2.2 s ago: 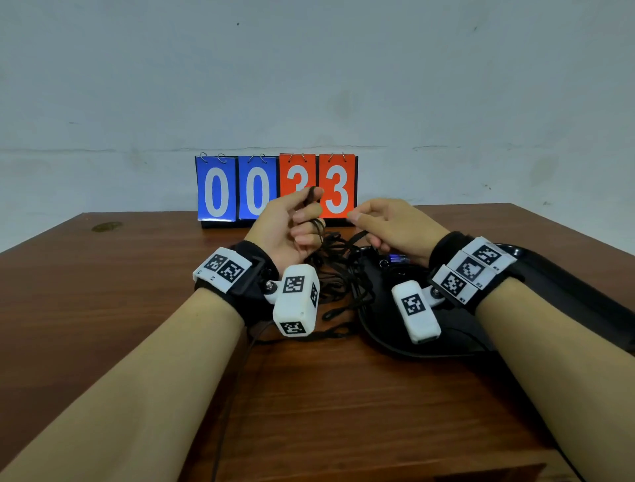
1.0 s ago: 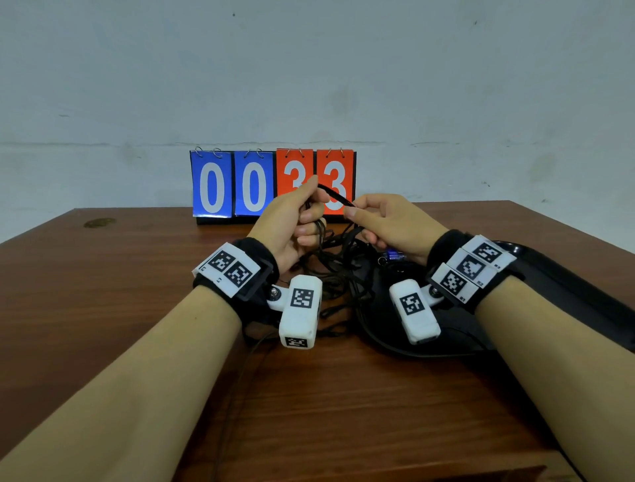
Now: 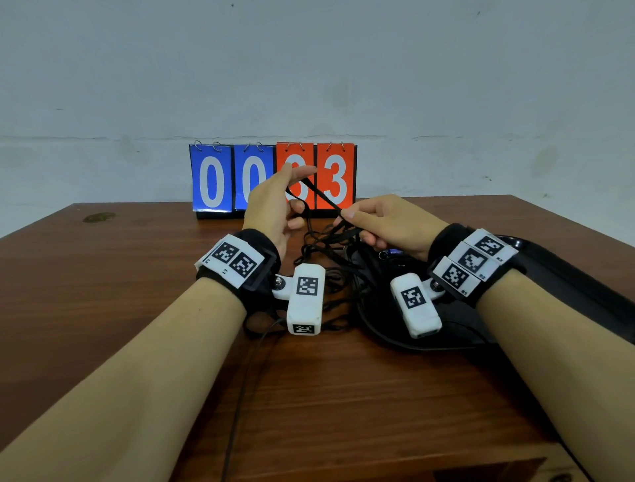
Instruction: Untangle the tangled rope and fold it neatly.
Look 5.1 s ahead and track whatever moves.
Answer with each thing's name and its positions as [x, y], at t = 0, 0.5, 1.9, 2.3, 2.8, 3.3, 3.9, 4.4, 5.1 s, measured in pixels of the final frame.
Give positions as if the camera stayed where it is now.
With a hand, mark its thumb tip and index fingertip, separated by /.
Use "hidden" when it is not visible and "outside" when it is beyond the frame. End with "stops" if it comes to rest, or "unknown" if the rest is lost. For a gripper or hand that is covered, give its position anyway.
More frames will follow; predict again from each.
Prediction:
black cord: [319, 204] [313, 207] [314, 221] [315, 215] [325, 218] [314, 217] [323, 206] [334, 217] [332, 219]
left hand: [288, 169]/[312, 171] [276, 163]/[305, 167] [275, 161]/[304, 167] [303, 157]/[335, 164] [322, 167]/[355, 174] [278, 166]/[307, 167] [314, 185]/[335, 198] [331, 189]/[341, 214] [325, 184]/[320, 212]
right hand: [344, 208]/[336, 223] [342, 212]/[348, 235] [340, 226]/[333, 233] [336, 225]/[325, 228] [330, 234]/[333, 249] [344, 197]/[337, 220] [348, 183]/[331, 179] [336, 202]/[328, 205] [353, 185]/[348, 188]

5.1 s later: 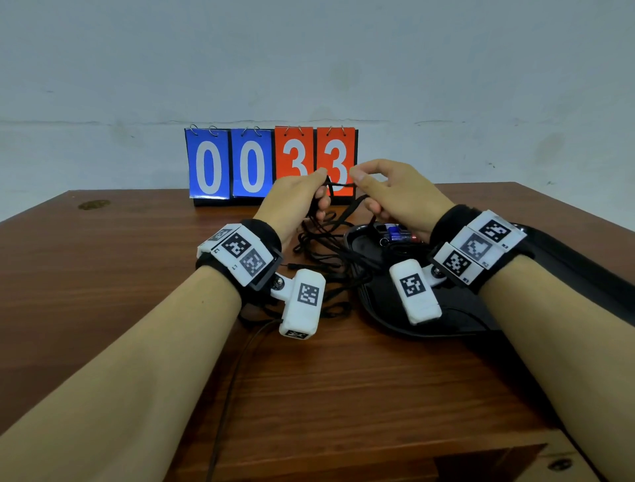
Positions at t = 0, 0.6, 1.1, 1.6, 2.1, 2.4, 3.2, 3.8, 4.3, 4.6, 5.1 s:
black cord: [332, 204] [330, 193] [331, 209] [317, 180] [306, 193] [325, 194] [335, 193] [310, 202] [317, 194] [322, 196] [320, 182]
left hand: [325, 168]/[320, 196] [318, 163]/[318, 189] [334, 173]/[333, 201] [280, 138]/[292, 160] [290, 143]/[306, 141] [326, 166]/[346, 180] [337, 168]/[353, 182] [263, 135]/[291, 148] [329, 155]/[339, 177] [344, 165]/[352, 187] [286, 136]/[295, 150]
right hand: [354, 168]/[349, 171] [368, 156]/[361, 175] [341, 187]/[338, 204] [349, 184]/[345, 203] [346, 192]/[335, 193] [342, 185]/[338, 196] [344, 180]/[348, 199] [354, 191]/[356, 211] [342, 189]/[338, 180] [337, 202]/[329, 201] [348, 191]/[345, 207]

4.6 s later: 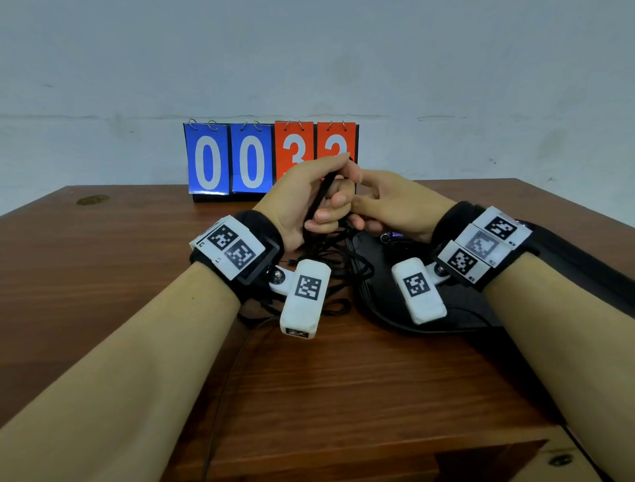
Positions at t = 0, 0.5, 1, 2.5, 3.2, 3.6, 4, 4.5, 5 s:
black cord: [323, 191] [321, 177] [321, 170] [422, 225] [424, 246] hidden hidden hidden hidden
left hand: [345, 159]/[354, 182] [287, 129]/[296, 143] [279, 134]/[281, 149] [372, 219]/[381, 234] [356, 196]/[363, 211] [348, 210]/[348, 220] [351, 228]/[344, 235] [347, 242]/[345, 248] [359, 211]/[361, 224]
right hand: [338, 197]/[330, 196] [349, 186]/[346, 202] [367, 175]/[366, 188] [456, 215]/[485, 221] [464, 212]/[494, 217] [415, 213]/[430, 233] [374, 211]/[380, 233] [367, 208]/[366, 221] [356, 197]/[360, 218]

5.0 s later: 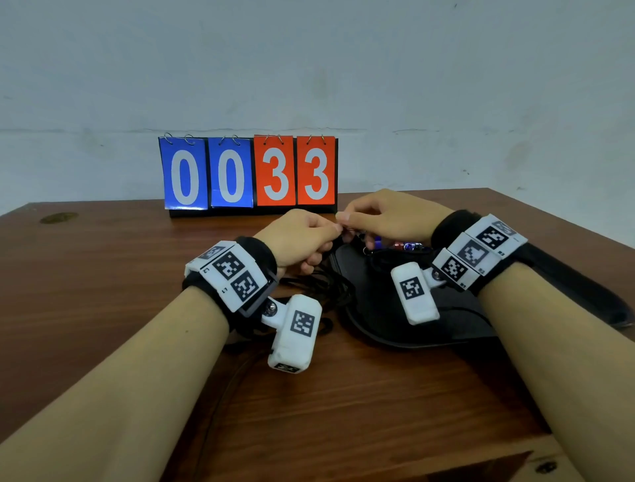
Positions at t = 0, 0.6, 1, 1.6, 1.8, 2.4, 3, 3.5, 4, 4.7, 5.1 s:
black cord: [335, 248] [331, 241] [328, 214] [339, 196] [332, 197] [293, 183] [292, 197] [330, 220] [341, 214] [313, 215] [309, 199]
left hand: [341, 225]/[343, 239] [338, 214]/[343, 222] [322, 184]/[330, 189] [322, 169]/[337, 177] [312, 166]/[326, 175] [247, 165]/[257, 172] [225, 180]/[239, 178] [319, 189]/[334, 194] [319, 175]/[319, 198] [296, 176]/[298, 190] [279, 174]/[283, 185]
right hand: [337, 212]/[342, 232] [341, 227]/[329, 218] [338, 215]/[326, 207] [336, 214]/[337, 208] [336, 204]/[347, 211] [346, 194]/[346, 214] [355, 189]/[358, 215] [351, 198]/[347, 201] [343, 175]/[328, 208] [341, 213]/[346, 229] [357, 202]/[351, 214]

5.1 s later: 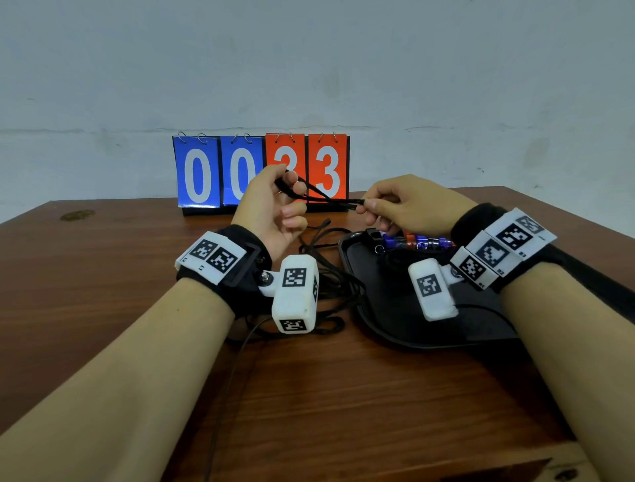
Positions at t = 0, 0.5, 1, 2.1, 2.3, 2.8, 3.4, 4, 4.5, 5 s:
black cord: [319, 197] [327, 188] [354, 197] [410, 257] [412, 260] [416, 261] hidden hidden hidden hidden
black cord: hidden hidden hidden hidden hidden hidden hidden [340, 264] [344, 258] [349, 232]
left hand: [289, 172]/[293, 182] [287, 179]/[295, 181] [319, 196]/[312, 201] [374, 257]/[372, 264] [376, 250]/[374, 258] [369, 241]/[367, 246] [351, 237]/[349, 242] [346, 229]/[341, 239] [349, 237]/[345, 246] [358, 205]/[358, 225]
right hand: [368, 200]/[361, 212] [379, 188]/[371, 190] [391, 166]/[397, 196] [438, 224]/[458, 251] [444, 227]/[465, 251] [439, 224]/[463, 246] [416, 223]/[438, 246] [356, 229]/[358, 256] [344, 246]/[349, 273] [364, 201]/[347, 203]

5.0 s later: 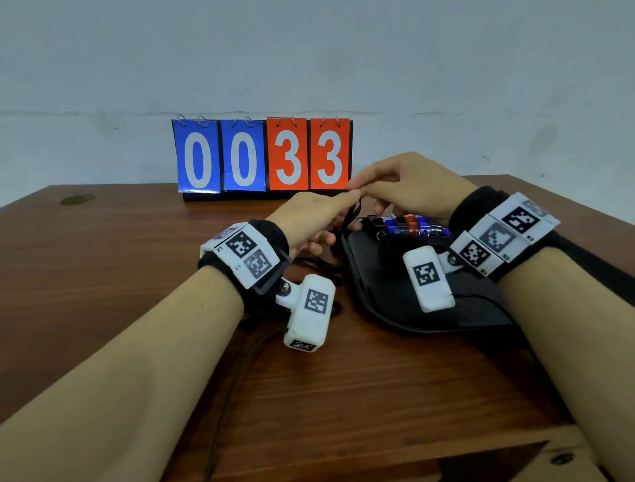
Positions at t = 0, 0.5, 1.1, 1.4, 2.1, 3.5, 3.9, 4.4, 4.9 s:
black cord: [350, 217] [345, 182] [345, 162] [364, 165] [354, 167] [337, 171] [344, 174] [333, 169] [312, 167]
left hand: [360, 189]/[359, 210] [326, 150]/[339, 161] [284, 149]/[295, 152] [350, 167]/[359, 196] [347, 175]/[358, 183] [339, 156]/[362, 165] [351, 159]/[373, 167] [321, 148]/[335, 156] [292, 145]/[306, 152]
right hand: [365, 185]/[349, 187] [352, 181]/[350, 196] [359, 168]/[356, 193] [372, 137]/[363, 161] [370, 151]/[354, 160] [340, 184]/[346, 208] [337, 197]/[343, 205] [346, 178]/[347, 203] [340, 168]/[359, 204]

